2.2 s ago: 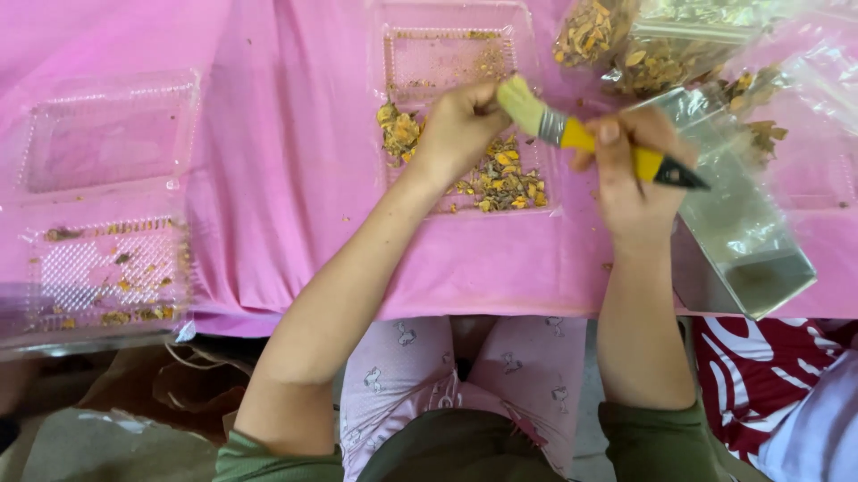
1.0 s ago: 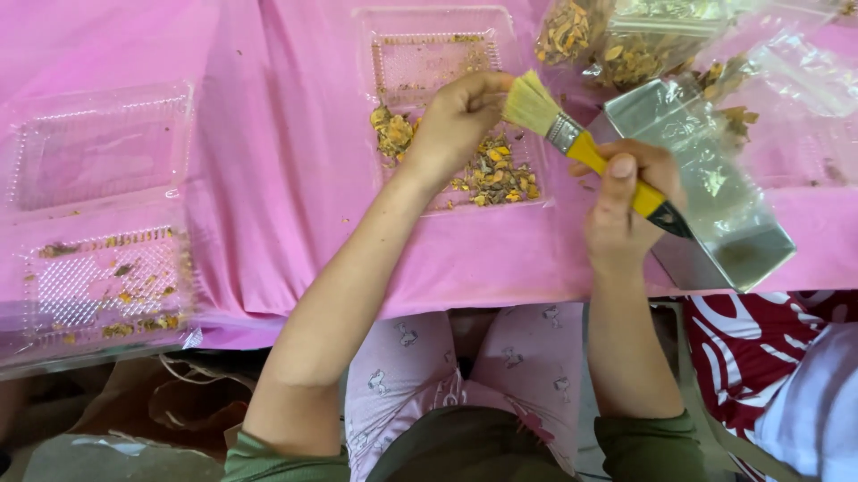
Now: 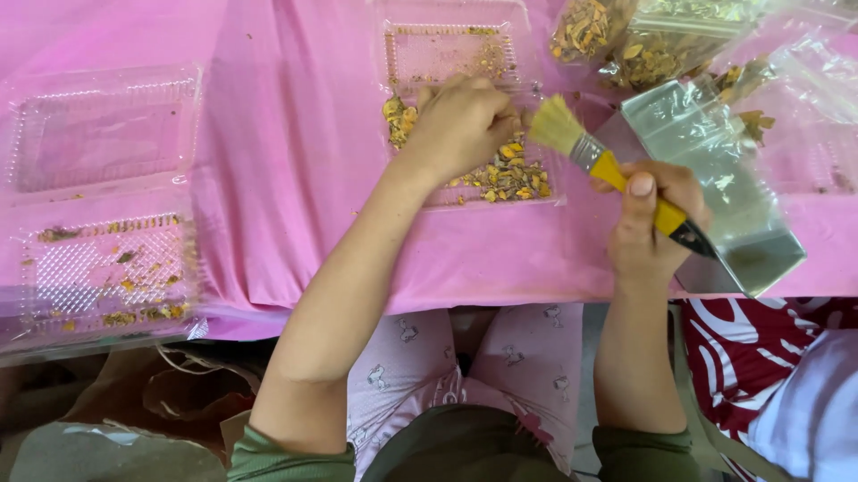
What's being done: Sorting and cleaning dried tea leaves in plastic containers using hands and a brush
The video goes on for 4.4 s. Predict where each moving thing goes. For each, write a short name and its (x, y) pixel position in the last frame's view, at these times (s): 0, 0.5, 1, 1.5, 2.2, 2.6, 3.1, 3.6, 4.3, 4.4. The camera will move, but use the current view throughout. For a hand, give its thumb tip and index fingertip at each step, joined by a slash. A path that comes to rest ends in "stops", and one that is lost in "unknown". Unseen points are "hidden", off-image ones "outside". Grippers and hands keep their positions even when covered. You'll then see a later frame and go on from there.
yellow-handled paintbrush: (617, 175) (592, 176) (599, 170) (645, 103) (629, 93) (597, 84) (606, 84) (630, 105) (614, 157) (585, 164)
dried yellow tea leaf piece: (517, 115) (515, 116) (511, 100) (511, 112) (427, 57) hidden hidden hidden hidden hidden
dried yellow tea leaf piece: hidden hidden hidden hidden hidden hidden hidden (519, 118) (519, 93) (516, 78)
left hand: (511, 122)/(500, 134) (513, 110)/(498, 130) (510, 97)/(513, 104) (499, 117)/(513, 96) (415, 61)/(424, 66) (408, 104)/(436, 98) (501, 138)/(492, 144) (497, 117)/(516, 112) (509, 94)/(514, 47) (504, 85)/(511, 42)
right hand: (641, 177)/(632, 171) (600, 171)/(599, 176) (614, 183)/(609, 164) (675, 87)/(658, 89) (633, 66)/(629, 82) (601, 60)/(603, 78) (610, 55)/(609, 75) (648, 86)/(642, 101) (632, 169)/(625, 153) (588, 155)/(590, 157)

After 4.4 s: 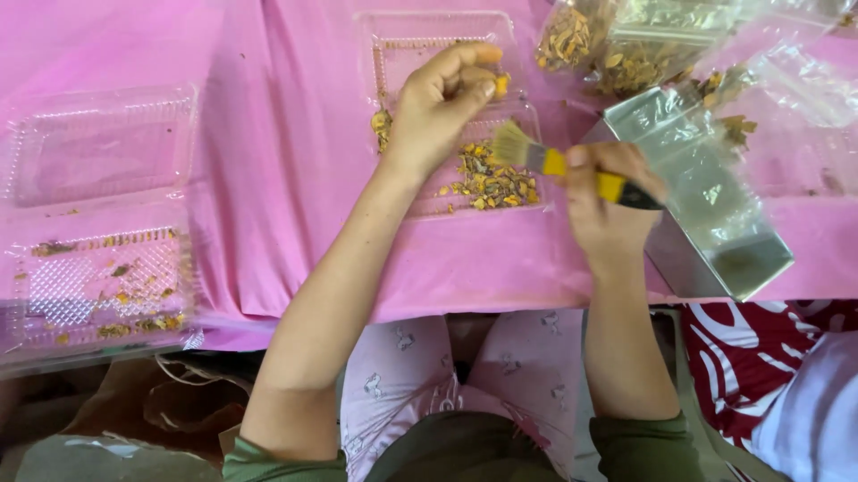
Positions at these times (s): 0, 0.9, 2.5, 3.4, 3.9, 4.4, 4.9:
yellow-handled paintbrush: (571, 167) (625, 105) (529, 163) (579, 98) (576, 120) (609, 109) (598, 118)
left hand: (490, 92)/(495, 50) (414, 84)/(430, 89) (465, 56)/(476, 65) (474, 148)/(468, 149) (478, 101)/(494, 99) (479, 93)/(499, 82) (477, 84)/(489, 70)
right hand: (574, 159)/(575, 160) (650, 83)/(637, 95) (539, 149)/(539, 156) (591, 76)/(587, 87) (613, 92)/(593, 112) (644, 101)/(614, 108) (637, 109)/(602, 110)

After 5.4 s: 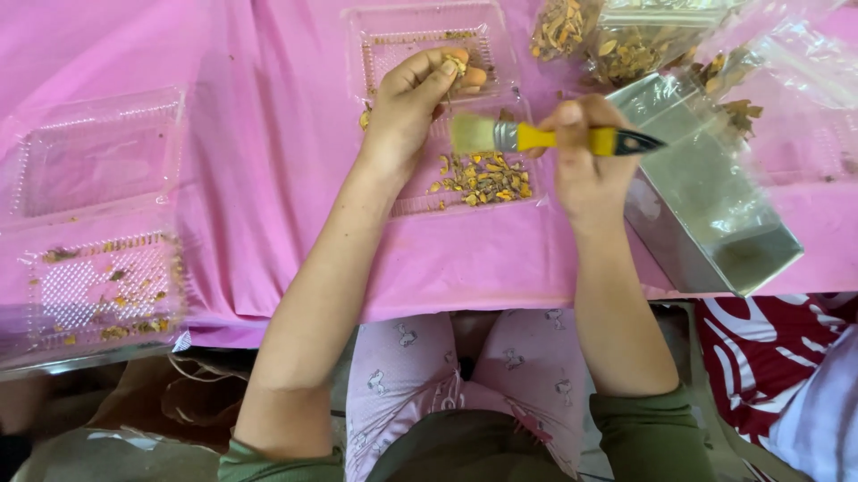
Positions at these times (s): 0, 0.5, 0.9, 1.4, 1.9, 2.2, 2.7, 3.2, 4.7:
yellow-handled paintbrush: (550, 138) (542, 129) (566, 128) (594, 119) (612, 115) (574, 131) (601, 117) stops
left hand: (450, 67)/(467, 53) (449, 56)/(467, 47) (410, 102)/(420, 111) (439, 107)/(445, 106) (477, 143)/(471, 146) (481, 106)/(487, 107) (472, 122)/(478, 122) (458, 164)/(451, 165) (434, 65)/(433, 82)
right hand: (571, 105)/(555, 122) (576, 117)/(554, 112) (593, 100)/(569, 117) (635, 92)/(605, 108) (658, 88)/(623, 107) (598, 112)/(586, 119) (635, 93)/(612, 110) (643, 89)/(617, 110) (663, 83)/(622, 97)

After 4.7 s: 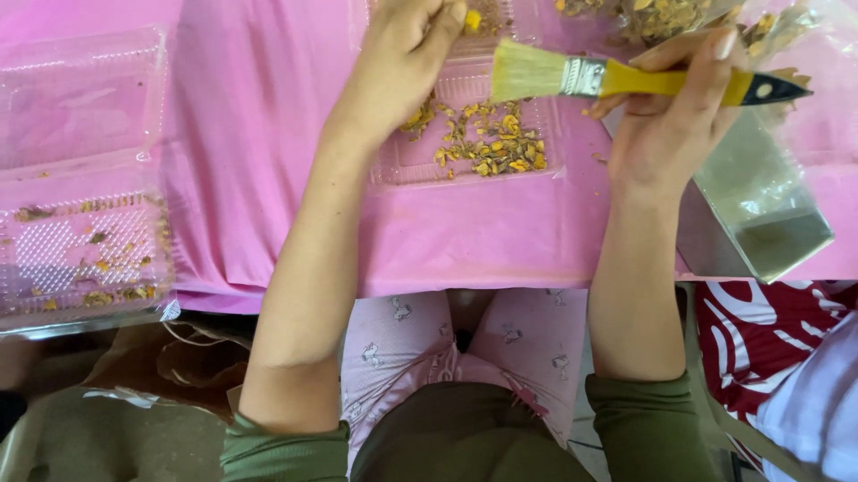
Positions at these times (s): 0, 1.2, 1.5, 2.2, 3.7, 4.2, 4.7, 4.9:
yellow-handled paintbrush: (641, 80) (664, 70) (676, 74) (594, 108) (671, 91) (649, 122) (612, 120) (636, 117)
dried yellow tea leaf piece: (472, 20) (418, 71) hidden hidden hidden hidden hidden hidden
dried yellow tea leaf piece: hidden hidden hidden hidden (521, 94) (504, 40) hidden hidden
left hand: (453, 15)/(450, 36) (504, 146)/(503, 133) (503, 111)/(509, 111) (507, 42)/(522, 25) (508, 101)/(502, 115) (498, 41)/(510, 29) (430, 74)/(432, 77) (444, 66)/(448, 73)
right hand: (722, 50)/(667, 65) (755, 46)/(699, 48) (761, 48)/(705, 59) (641, 109)/(632, 95) (710, 74)/(691, 86) (658, 113)/(656, 109) (640, 92)/(628, 104) (676, 98)/(658, 112)

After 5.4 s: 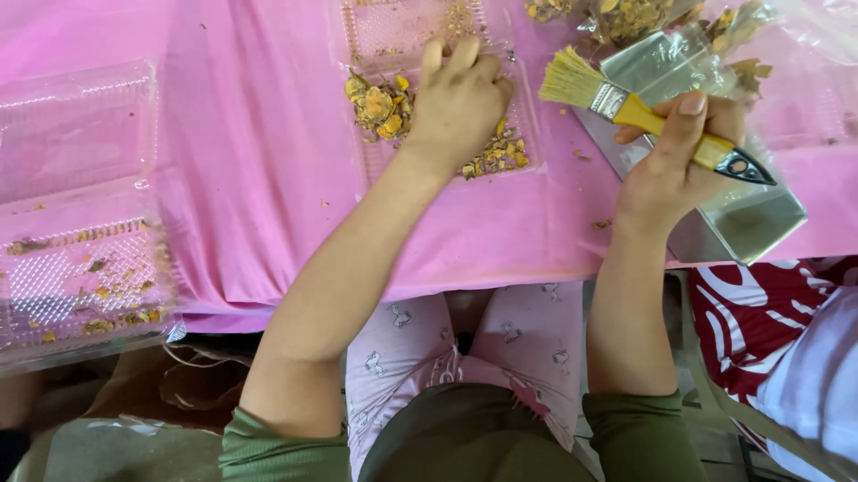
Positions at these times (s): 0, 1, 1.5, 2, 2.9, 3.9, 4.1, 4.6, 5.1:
yellow-handled paintbrush: (652, 120) (582, 129) (626, 108) (592, 133) (634, 137) (538, 138) (544, 122) (515, 102) (496, 113)
dried yellow tea leaf piece: hidden (490, 61) (483, 57) (433, 56) hidden hidden hidden hidden hidden
left hand: (498, 88)/(492, 92) (486, 65)/(496, 60) (467, 46)/(495, 39) (426, 40)/(434, 54) (487, 108)/(472, 115) (417, 20)/(402, 49) (415, 52)/(411, 72) (391, 151)/(390, 150) (391, 146)/(387, 142)
right hand: (696, 104)/(673, 116) (596, 124)/(600, 127) (655, 114)/(638, 110) (611, 111)/(591, 121) (667, 123)/(644, 124) (525, 118)/(527, 132) (528, 108)/(532, 123) (499, 82)/(508, 91) (485, 94)/(492, 104)

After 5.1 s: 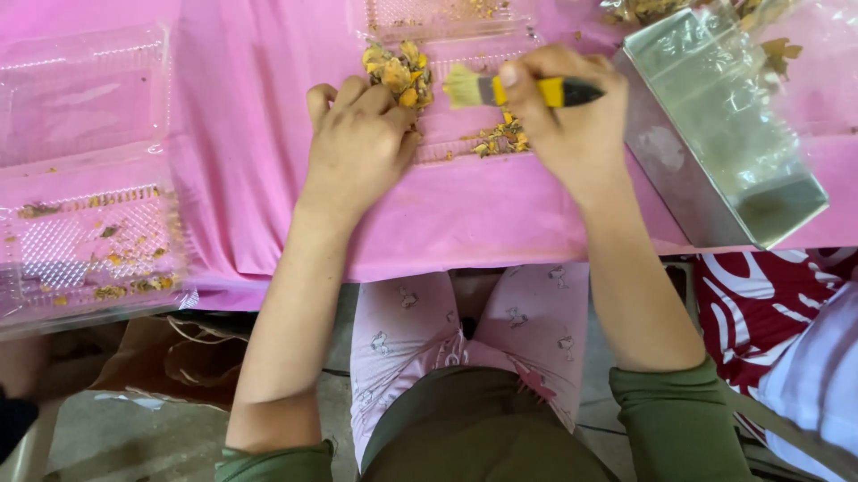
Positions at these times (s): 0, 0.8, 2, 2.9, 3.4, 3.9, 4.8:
yellow-handled paintbrush: (517, 91) (542, 117) (506, 132) (608, 97) (704, 98) (670, 114) (628, 132)
dried yellow tea leaf piece: hidden hidden hidden hidden hidden (525, 95) (522, 54)
left hand: (407, 126)/(403, 121) (403, 128)/(415, 113) (392, 125)/(401, 122) (442, 107)/(449, 102) (510, 147)/(498, 115) (519, 104)/(519, 98) (524, 53)/(488, 87)
right hand: (507, 71)/(514, 82) (526, 97)/(532, 109) (489, 114)/(504, 130) (593, 74)/(593, 88) (730, 67)/(699, 80) (693, 87)/(670, 99) (631, 106)/(628, 131)

